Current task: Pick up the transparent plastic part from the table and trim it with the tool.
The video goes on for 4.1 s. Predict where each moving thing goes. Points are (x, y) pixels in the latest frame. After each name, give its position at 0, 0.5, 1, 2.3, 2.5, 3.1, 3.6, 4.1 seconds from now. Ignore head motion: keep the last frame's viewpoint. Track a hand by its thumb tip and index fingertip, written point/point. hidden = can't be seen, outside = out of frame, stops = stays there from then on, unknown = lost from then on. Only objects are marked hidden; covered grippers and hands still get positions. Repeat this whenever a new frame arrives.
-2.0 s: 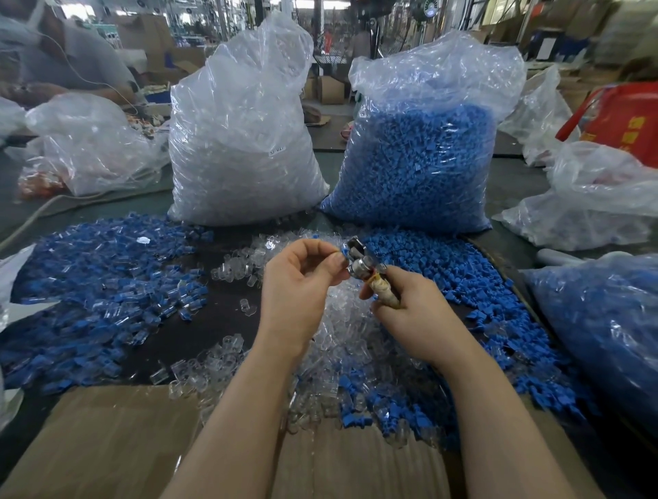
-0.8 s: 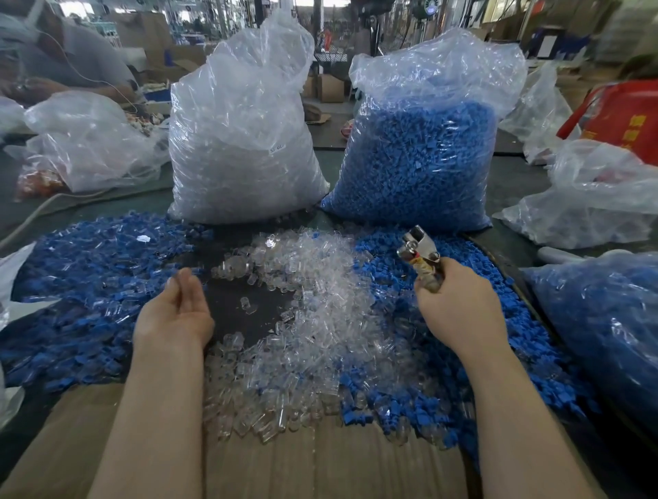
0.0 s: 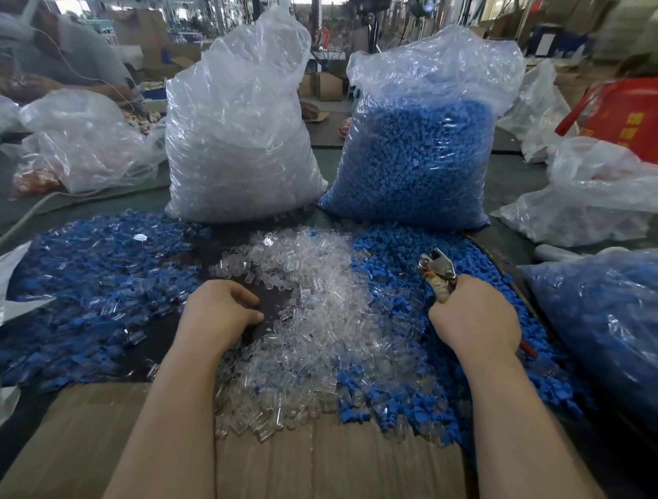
metal pliers with taped handle: (439, 276) (424, 286) (427, 279) (403, 286) (420, 279) (400, 286) (400, 286) (402, 281)
small clear and blue plastic part: hidden hidden (292, 267) (322, 264) (322, 264) (326, 267) (330, 270) (333, 271)
left hand: (264, 316)/(259, 305) (246, 299)/(240, 296) (292, 274)/(292, 263) (322, 270)/(319, 262) (322, 269)/(319, 263) (325, 271)/(322, 265) (330, 275)/(327, 269) (333, 275)/(328, 269)
right hand: (443, 300)/(452, 301) (431, 307)/(442, 301) (435, 304)/(445, 293) (412, 305)/(420, 309) (427, 300)/(433, 303) (408, 302)/(417, 307) (412, 308)/(420, 310) (412, 301)/(421, 306)

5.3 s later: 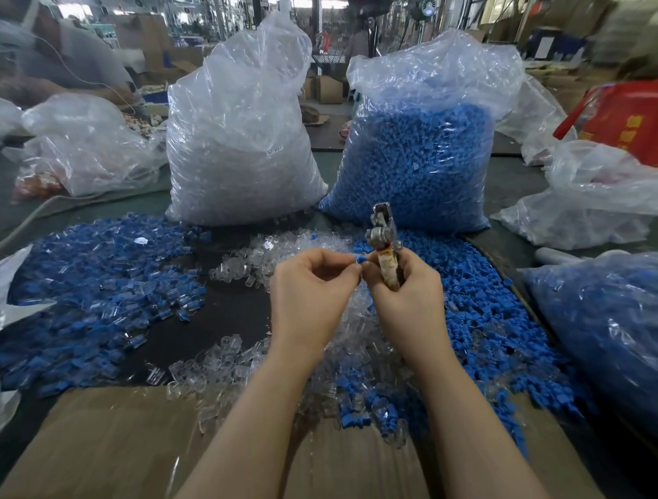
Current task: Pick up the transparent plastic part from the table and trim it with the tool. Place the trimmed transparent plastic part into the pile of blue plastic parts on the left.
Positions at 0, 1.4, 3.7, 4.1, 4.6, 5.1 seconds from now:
metal pliers with taped handle: (386, 247) (369, 272) (415, 284) (407, 290) (405, 256) (388, 243)
small clear and blue plastic part: (359, 259) (343, 253) hidden hidden hidden hidden
small clear and blue plastic part: hidden hidden hidden (300, 289) (314, 272) (349, 260)
left hand: (359, 267)/(358, 261) (336, 258)/(338, 254) (193, 258)/(199, 251) (298, 295)/(306, 275) (314, 271)/(310, 274) (347, 262)/(342, 262)
right hand: (364, 263)/(367, 267) (365, 296)/(360, 297) (421, 303)/(428, 312) (416, 308)/(424, 311) (401, 274)/(402, 272) (361, 264)/(369, 254)

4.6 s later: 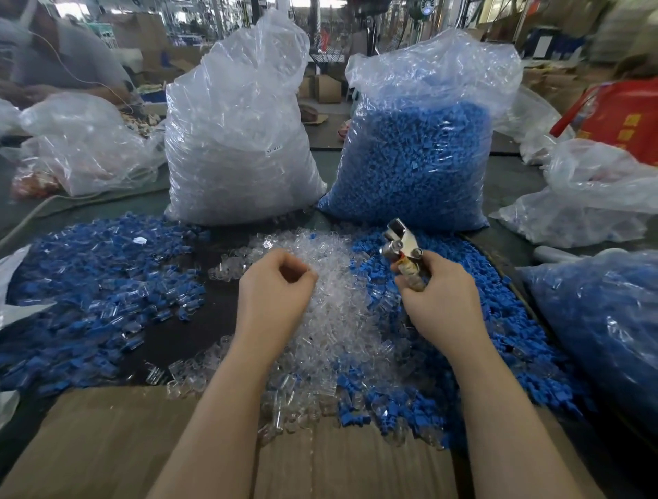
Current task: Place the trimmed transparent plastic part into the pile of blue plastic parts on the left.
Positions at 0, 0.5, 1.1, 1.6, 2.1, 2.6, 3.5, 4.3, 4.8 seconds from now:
metal pliers with taped handle: (404, 255) (387, 243) (383, 243) (373, 251) (379, 246) (381, 244) (370, 267) (388, 260) (434, 266)
small clear and blue plastic part: (314, 272) (348, 259) (359, 259) (360, 264) (354, 256) (355, 255) (346, 253) (284, 235) hidden
left hand: (313, 271)/(309, 274) (346, 262)/(341, 261) (358, 268)/(359, 260) (363, 268)/(356, 265) (349, 261)/(347, 258) (349, 261)/(348, 257) (342, 256)/(343, 252) (282, 246)/(282, 241) unknown
right hand: (400, 273)/(401, 271) (360, 263)/(367, 254) (363, 263)/(371, 260) (368, 279)/(364, 270) (358, 261)/(362, 262) (358, 256)/(363, 267) (354, 290)/(362, 288) (379, 278)/(384, 283) (427, 281)/(438, 294)

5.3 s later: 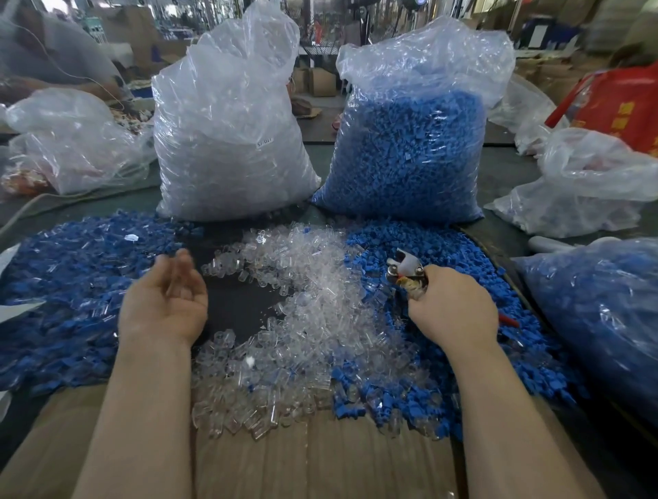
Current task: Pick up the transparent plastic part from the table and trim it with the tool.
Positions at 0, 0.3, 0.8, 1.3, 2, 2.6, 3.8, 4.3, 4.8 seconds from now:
metal pliers with taped handle: (408, 275) (399, 281) (398, 281) (400, 279) (389, 241) (374, 246) (384, 237) (380, 254) (369, 261)
small clear and blue plastic part: hidden hidden (283, 300) (305, 266) (356, 260) (352, 252) (356, 247) (340, 241) (346, 244)
left hand: (165, 255)/(172, 252) (274, 295)/(285, 282) (287, 304)/(279, 302) (310, 275)/(300, 262) (355, 266)/(353, 261) (349, 257)/(345, 256) (357, 253)/(354, 245) (337, 248)/(335, 242) (343, 251)/(342, 244)
right hand: (417, 287)/(425, 295) (406, 296)/(415, 296) (408, 299)/(417, 297) (413, 300)/(421, 299) (365, 260)/(367, 254) (353, 260)/(354, 259) (363, 247)/(363, 253) (364, 270)/(368, 272) (356, 278)/(357, 278)

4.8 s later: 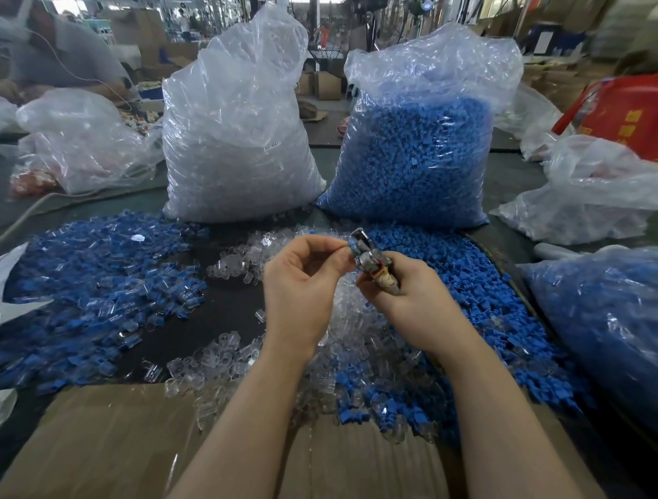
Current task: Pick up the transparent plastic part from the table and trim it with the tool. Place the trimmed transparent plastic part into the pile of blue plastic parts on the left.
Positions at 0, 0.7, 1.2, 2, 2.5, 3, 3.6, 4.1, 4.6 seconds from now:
metal pliers with taped handle: (374, 264) (374, 264) (383, 259) (374, 266) (360, 268) (431, 250) (405, 273) (434, 273) (398, 261)
left hand: (349, 254)/(348, 247) (348, 252)/(349, 246) (268, 246)/(267, 243) (313, 232)/(315, 245) (355, 266)/(342, 259) (311, 281)/(283, 273) (313, 290)/(297, 284) (294, 299)/(298, 291) (304, 292)/(305, 279)
right hand: (361, 281)/(362, 281) (374, 286)/(361, 284) (373, 275)/(375, 276) (374, 285)/(388, 287) (379, 298)/(376, 270) (440, 288)/(455, 286) (425, 310)/(428, 310) (445, 307)/(461, 303) (405, 291)/(415, 295)

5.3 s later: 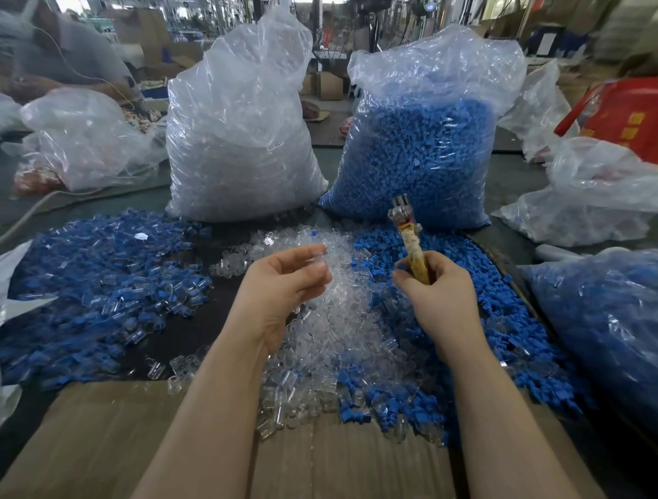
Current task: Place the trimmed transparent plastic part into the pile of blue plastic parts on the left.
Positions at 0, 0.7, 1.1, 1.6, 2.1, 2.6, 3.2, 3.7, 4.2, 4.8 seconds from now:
metal pliers with taped handle: (408, 235) (398, 220) (399, 218) (393, 220) (389, 221) (367, 240) (352, 254) (351, 259) stops
small clear and blue plastic part: (324, 257) (335, 248) (345, 248) (361, 249) (363, 252) (325, 239) (320, 231) stops
left hand: (327, 272)/(325, 252) (335, 248)/(333, 253) (344, 256)/(339, 245) (358, 257)/(355, 252) (362, 257)/(360, 252) (321, 243)/(321, 241) (318, 236)/(316, 235) stops
right hand: (394, 268)/(399, 272) (371, 258)/(378, 262) (369, 253)/(374, 255) (368, 251)/(376, 258) (369, 254)/(367, 258) (360, 280)/(361, 275) (351, 298)/(355, 285) (354, 305)/(356, 288) (366, 311)/(360, 297) (365, 306)/(363, 288)

